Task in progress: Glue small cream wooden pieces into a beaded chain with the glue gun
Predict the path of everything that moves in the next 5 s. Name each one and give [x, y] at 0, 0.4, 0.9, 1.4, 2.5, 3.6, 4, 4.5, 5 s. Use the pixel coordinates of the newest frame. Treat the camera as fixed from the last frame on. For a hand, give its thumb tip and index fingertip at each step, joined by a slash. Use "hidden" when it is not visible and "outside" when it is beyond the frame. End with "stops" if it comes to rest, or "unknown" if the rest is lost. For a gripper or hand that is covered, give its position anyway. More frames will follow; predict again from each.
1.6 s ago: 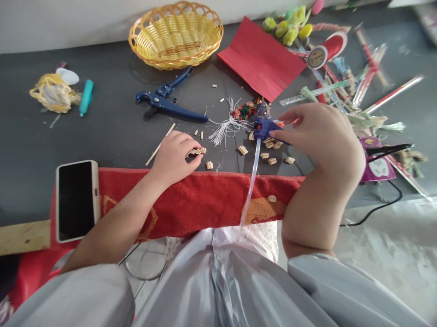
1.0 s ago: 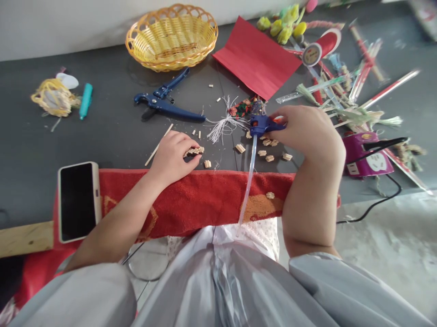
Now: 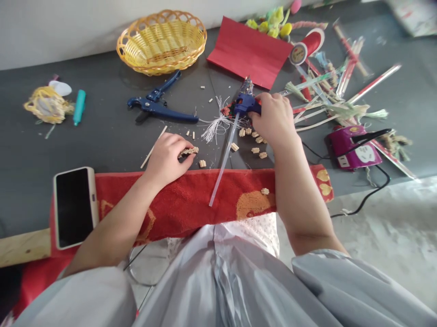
chain of glued cream wooden pieces: [190, 151] [191, 151] [190, 151] [190, 151] [190, 150] [190, 151] [191, 151] [191, 150] [184, 144]
small cream wooden piece: [259, 140] [259, 140] [259, 140] [259, 140] [259, 140] [259, 139] [258, 141] [223, 140] [212, 141]
small cream wooden piece: hidden [249, 131] [249, 116] [252, 126] [248, 137] stops
left hand: [192, 152]/[192, 150] [192, 152]/[193, 151] [192, 152]/[193, 150] [192, 152]/[193, 151] [192, 152]/[193, 151] [192, 152]/[193, 150] [192, 152]/[192, 151] [195, 151]/[196, 149] [186, 136]/[192, 139]
right hand: [252, 113]/[253, 102] [257, 126]/[252, 123] [250, 121]/[246, 121] [255, 129]/[253, 130] [274, 130]/[261, 134] [270, 140]/[263, 138] [265, 141]/[259, 141] [226, 143]/[223, 144] [214, 145]/[209, 143]

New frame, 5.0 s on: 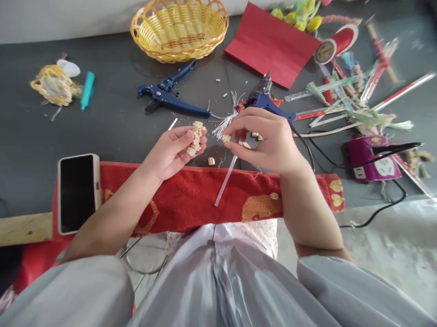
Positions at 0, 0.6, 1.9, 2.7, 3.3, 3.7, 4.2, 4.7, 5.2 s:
chain of glued cream wooden pieces: [196, 138] [194, 136] [198, 141] [197, 146] [197, 146] [197, 146] [201, 147] stops
small cream wooden piece: [226, 138] [223, 134] [217, 137] [215, 143] [216, 141] [215, 142] [216, 139] [219, 145] [221, 142]
left hand: [200, 131]/[204, 134] [195, 129]/[203, 132] [211, 149]/[205, 137] [209, 148]/[207, 142] [209, 148]/[207, 141] [210, 148]/[207, 143] [208, 150]/[209, 144] [211, 153]/[209, 146] [213, 152]/[209, 146]
right hand: [228, 143]/[224, 140] [222, 141]/[220, 136] [216, 144]/[214, 138] [212, 150]/[211, 143] [214, 148]/[212, 142] [215, 148]/[213, 143] [216, 146]/[215, 142] [215, 150]/[215, 145] [219, 148]/[218, 142]

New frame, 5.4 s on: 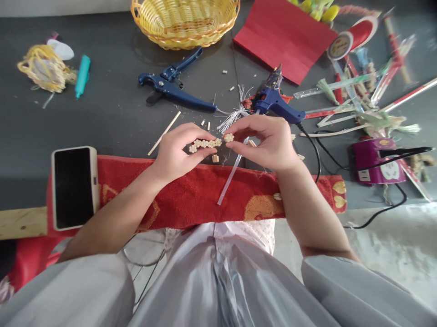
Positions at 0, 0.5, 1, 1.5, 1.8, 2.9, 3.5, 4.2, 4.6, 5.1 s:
right hand: [226, 145]/[225, 137] [222, 146]/[221, 140] [220, 149]/[224, 143] stops

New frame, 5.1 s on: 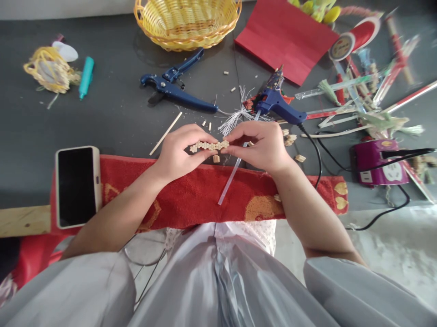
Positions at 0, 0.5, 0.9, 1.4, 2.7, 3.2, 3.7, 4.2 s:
chain of glued cream wooden pieces: [206, 145] [205, 143] [206, 143] [207, 145] [202, 137] [203, 138] [206, 143] [206, 144]
left hand: [219, 151]/[216, 144] [217, 148]/[215, 142] [219, 150]/[215, 141] [218, 149]/[215, 143] [219, 144]/[211, 137] [219, 146]/[211, 135] [218, 147]/[214, 140] [217, 148]/[214, 141]
right hand: [220, 150]/[223, 145] [222, 146]/[221, 143] [221, 146]/[220, 145] [220, 148]/[219, 146] [223, 145]/[220, 146] [225, 141]/[221, 138] [222, 144]/[219, 143] [221, 146]/[219, 144]

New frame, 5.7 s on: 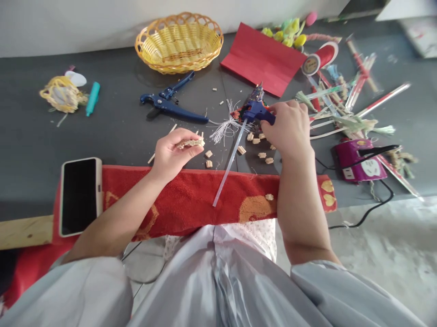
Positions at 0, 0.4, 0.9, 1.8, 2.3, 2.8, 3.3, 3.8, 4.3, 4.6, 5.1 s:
blue hot glue gun: [255, 109] [252, 109] [273, 79] [224, 127] [223, 126] [224, 126] [224, 126] [225, 125] [225, 125] [226, 126] [251, 108]
chain of glued cream wooden pieces: [193, 143] [193, 144] [179, 136] [173, 133] stops
left hand: [207, 149]/[200, 143] [207, 150]/[201, 144] [192, 141]/[189, 133] [184, 136]/[180, 128] [186, 136]/[182, 129] [187, 137]/[182, 130] [185, 136]/[182, 129] [185, 136]/[182, 130] [187, 136]/[183, 130] [185, 135]/[183, 129] [185, 132]/[183, 127]
right hand: [263, 124]/[265, 114] [252, 120]/[258, 110] [270, 100]/[257, 109] [234, 144]/[233, 146] [232, 144]/[231, 150] [232, 144]/[236, 154] [231, 144]/[236, 155] [233, 143]/[237, 154] [233, 142]/[237, 154] [234, 143]/[238, 155] [244, 127]/[250, 120]

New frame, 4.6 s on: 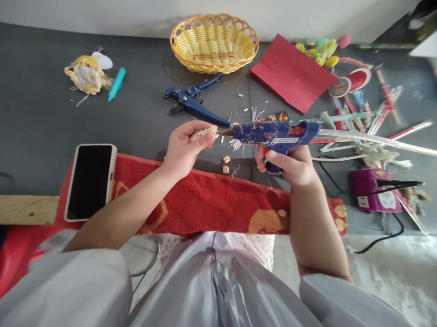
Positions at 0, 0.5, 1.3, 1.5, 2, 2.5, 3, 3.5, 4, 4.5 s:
blue hot glue gun: [274, 136] [289, 120] [279, 134] stops
chain of glued cream wooden pieces: [204, 133] [203, 130] [210, 137] [210, 138] [210, 138] [217, 145] [221, 150] [222, 150] [221, 151] [217, 148]
small cream wooden piece: [226, 159] [226, 159] [226, 159] [227, 158] [230, 153] [242, 149] [239, 150] [238, 151] [236, 152] [236, 147]
left hand: [216, 137]/[211, 129] [217, 133]/[210, 127] [225, 143]/[217, 135] [225, 144]/[219, 136] [225, 143]/[219, 135] [233, 157]/[226, 144] [236, 164]/[228, 149] [238, 164]/[227, 149] [236, 163]/[227, 150] [235, 156]/[227, 147]
right hand: [265, 153]/[264, 165] [270, 137]/[277, 131] [242, 155]/[239, 158] [232, 158]/[227, 160] [231, 154]/[226, 153] [239, 155]/[234, 148] [236, 157]/[232, 150] [235, 157]/[231, 151] [233, 157]/[229, 151] [233, 153]/[230, 148]

